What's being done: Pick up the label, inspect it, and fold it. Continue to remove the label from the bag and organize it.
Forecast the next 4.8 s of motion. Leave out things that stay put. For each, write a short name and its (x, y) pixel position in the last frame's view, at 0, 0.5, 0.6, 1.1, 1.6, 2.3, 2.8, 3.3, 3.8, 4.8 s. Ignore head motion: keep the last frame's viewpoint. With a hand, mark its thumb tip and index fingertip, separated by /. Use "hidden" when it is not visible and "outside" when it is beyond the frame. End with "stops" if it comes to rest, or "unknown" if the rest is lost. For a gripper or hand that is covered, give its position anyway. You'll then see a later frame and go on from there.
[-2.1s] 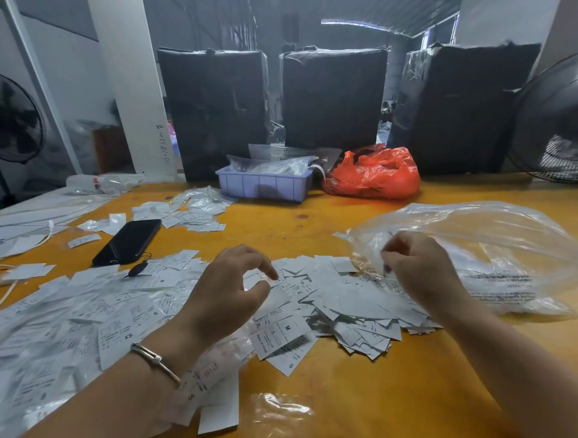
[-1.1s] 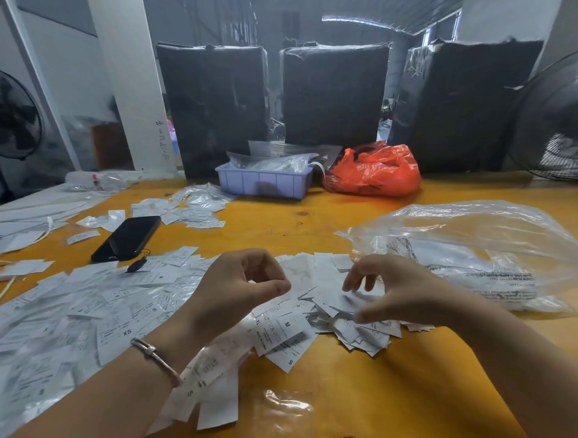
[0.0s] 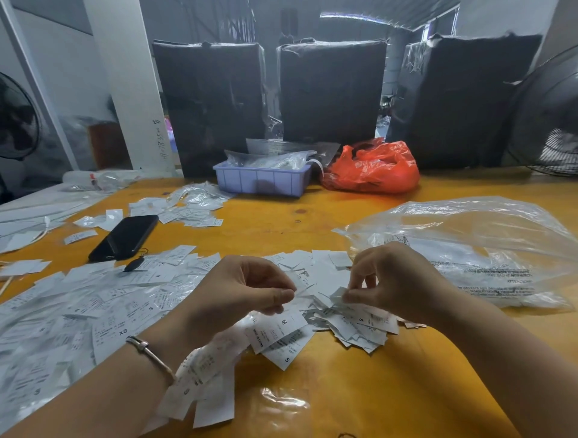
white size S label: (341, 299) (318, 285) (315, 303) (318, 323) (319, 285) (328, 255) (324, 264) (327, 263) (321, 281) (286, 296)
small clear plastic sleeve: (297, 291) (296, 291) (296, 286) (298, 272) (306, 298) (307, 300) (307, 301) (308, 302) (306, 305) (289, 300)
left hand: (294, 298)/(293, 293) (300, 295)/(285, 291) (302, 297)/(292, 292) (297, 278)/(289, 278) (303, 289)/(300, 293) (306, 301)/(298, 297) (307, 301)/(300, 300) (307, 300)/(298, 300) (306, 301)/(306, 300) (301, 292)/(300, 290)
right hand: (337, 296)/(349, 296) (309, 281)/(304, 280) (301, 293)/(298, 293) (301, 316)/(306, 316) (314, 269)/(310, 269) (327, 264)/(331, 197) (321, 270)/(310, 213) (326, 269)/(308, 217) (320, 282)/(302, 234) (315, 280)/(306, 271)

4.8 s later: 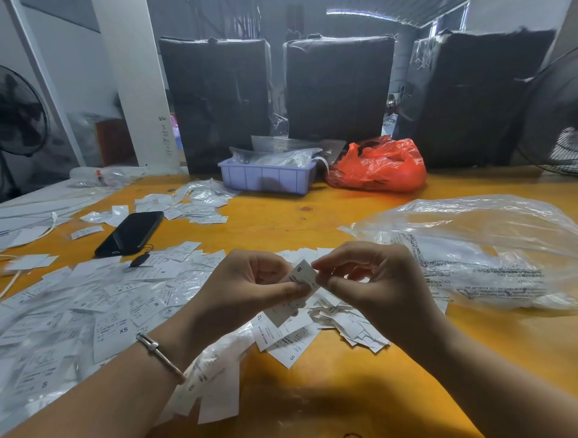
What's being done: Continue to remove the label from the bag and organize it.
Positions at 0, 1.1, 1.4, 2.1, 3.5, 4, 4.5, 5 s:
white size M label: (280, 331) (280, 331) (280, 331) (280, 331) (277, 326) (307, 284) (324, 241) (320, 262)
small clear plastic sleeve: hidden hidden hidden (311, 279) (282, 257) (287, 266) (303, 280) (305, 287)
left hand: (308, 289)/(306, 288) (229, 255)/(236, 266) (246, 260)/(254, 266) (304, 291)/(303, 288) (284, 269)/(277, 265) (283, 272)/(285, 267) (301, 290)/(300, 284) (302, 293)/(299, 284)
right hand: (321, 278)/(312, 268) (428, 258)/(431, 260) (443, 241)/(438, 253) (326, 261)/(312, 273) (274, 322)/(317, 323) (326, 281)/(333, 280) (348, 239)/(351, 227) (348, 255)/(345, 251)

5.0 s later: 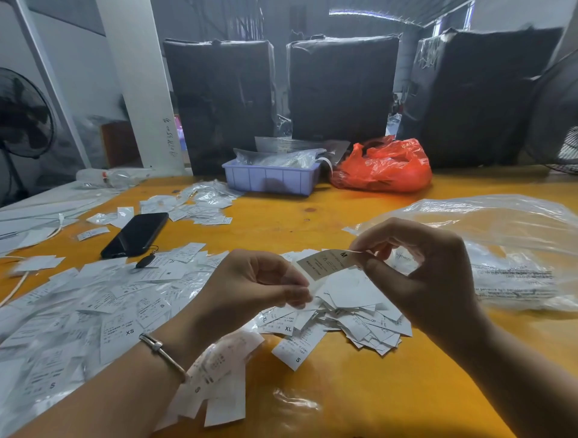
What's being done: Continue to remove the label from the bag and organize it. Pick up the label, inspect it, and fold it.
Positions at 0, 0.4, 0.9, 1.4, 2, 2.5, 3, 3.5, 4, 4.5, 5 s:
white size M label: (327, 264) (322, 288) (303, 289) (290, 304) hidden hidden hidden hidden hidden hidden hidden
small clear plastic sleeve: (311, 289) (313, 305) (304, 299) (294, 306) hidden hidden hidden hidden hidden hidden hidden
small clear plastic sleeve: hidden hidden hidden hidden hidden hidden hidden (338, 266) (318, 289) (303, 278) (297, 278)
left hand: (308, 295)/(305, 286) (314, 300)/(311, 299) (309, 292)/(308, 290) (306, 287)/(306, 286) (223, 274)/(230, 288) (257, 278)/(277, 293) (265, 280)/(282, 295) (311, 281)/(308, 256) (311, 298)/(311, 295) (305, 281)/(298, 291) (291, 287)/(289, 272)
right hand: (354, 256)/(351, 252) (345, 272)/(336, 265) (329, 275)/(319, 264) (321, 283)/(314, 278) (424, 258)/(415, 242) (433, 267)/(424, 270) (446, 259)/(426, 250) (353, 255)/(349, 249) (326, 273)/(323, 259) (345, 308)/(343, 289) (346, 292)/(348, 298)

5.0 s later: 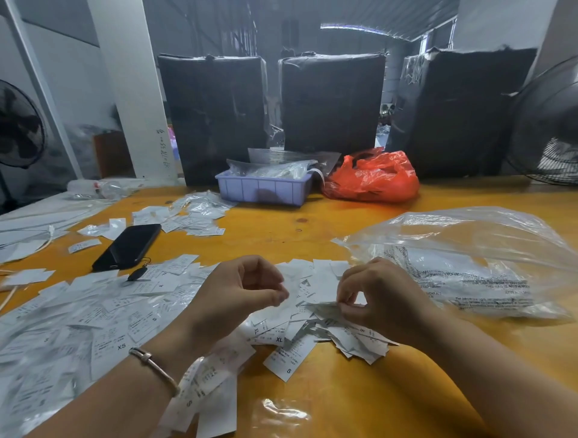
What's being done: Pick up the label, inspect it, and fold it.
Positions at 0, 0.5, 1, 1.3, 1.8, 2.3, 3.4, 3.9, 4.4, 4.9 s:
white size L label: (328, 311) (347, 271) (325, 313) (321, 294) (317, 303) (349, 245) (333, 278) (334, 283) (317, 292) (289, 320)
small clear plastic sleeve: (288, 290) (293, 285) (297, 279) (304, 319) (306, 316) (308, 305) (307, 315) (304, 315) (304, 310) (290, 321)
left hand: (282, 299)/(280, 284) (289, 288)/(295, 293) (299, 288)/(306, 283) (295, 326)/(300, 320) (307, 314)/(303, 315) (304, 306)/(299, 305) (308, 308)/(306, 314) (305, 302)/(301, 313) (304, 299)/(301, 310) (304, 307)/(301, 313)
right hand: (336, 303)/(338, 308) (344, 260)/(336, 246) (301, 301)/(300, 304) (307, 296)/(313, 301) (302, 304)/(308, 308) (340, 259)/(355, 192) (333, 280)/(311, 245) (337, 288)/(317, 253) (335, 272)/(327, 259) (312, 301)/(309, 294)

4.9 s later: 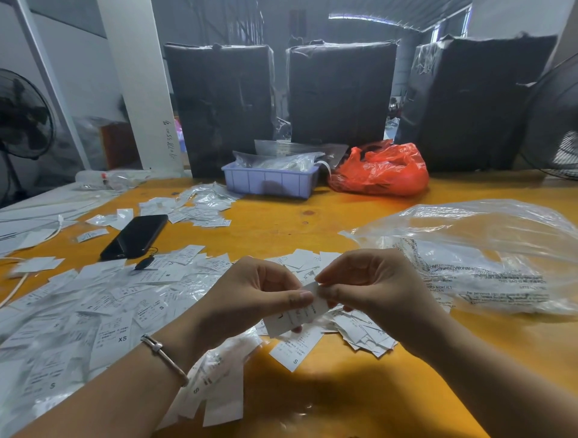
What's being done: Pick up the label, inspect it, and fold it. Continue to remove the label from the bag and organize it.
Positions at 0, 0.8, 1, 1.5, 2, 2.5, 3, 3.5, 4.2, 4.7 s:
white size L label: (296, 311) (305, 272) (291, 273) hidden hidden hidden hidden hidden hidden hidden
small clear plastic sleeve: (298, 312) (305, 272) (291, 273) hidden hidden hidden hidden hidden hidden hidden
small clear plastic sleeve: hidden hidden hidden hidden hidden hidden (326, 274) (305, 272) (293, 277) (298, 280)
left hand: (312, 297)/(309, 303) (299, 276)/(293, 245) (291, 270)/(280, 249) (208, 269)/(224, 268) (204, 276)/(220, 249) (240, 274)/(263, 271) (305, 275)/(308, 247) (295, 270)/(298, 275) (285, 277)/(283, 274) (286, 287)/(294, 286)
right hand: (320, 292)/(317, 285) (329, 281)/(341, 272) (317, 298)/(323, 276) (389, 255)/(390, 261) (441, 265)/(430, 248) (441, 247)/(432, 251) (341, 275)/(337, 270) (351, 266)/(351, 259) (343, 267)/(339, 269) (356, 259)/(339, 233)

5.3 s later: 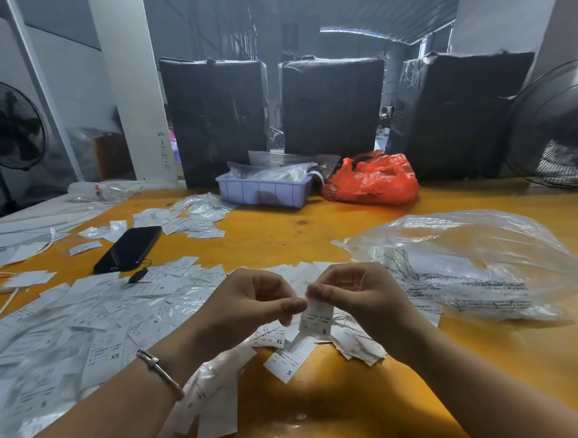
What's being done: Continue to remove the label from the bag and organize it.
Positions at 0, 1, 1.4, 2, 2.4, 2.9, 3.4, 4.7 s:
small white size S label: (317, 316) (320, 317) (317, 306) (325, 264) (321, 276) (324, 269) (326, 262) (302, 305)
small clear plastic sleeve: (303, 305) (302, 309) (306, 315) (308, 312) (309, 315) (309, 315) (312, 314) (302, 317)
left hand: (307, 306)/(299, 312) (300, 310)/(299, 308) (306, 309)/(300, 316) (308, 308)/(298, 313) (305, 313)/(300, 312) (304, 316)/(301, 314) (307, 319)/(304, 317) (307, 305)/(302, 313)
right hand: (307, 288)/(309, 297) (306, 300)/(311, 300) (314, 294)/(310, 287) (326, 268)/(339, 217) (328, 275)/(324, 229) (329, 268)/(328, 229) (333, 263)/(333, 230) (316, 288)/(309, 280)

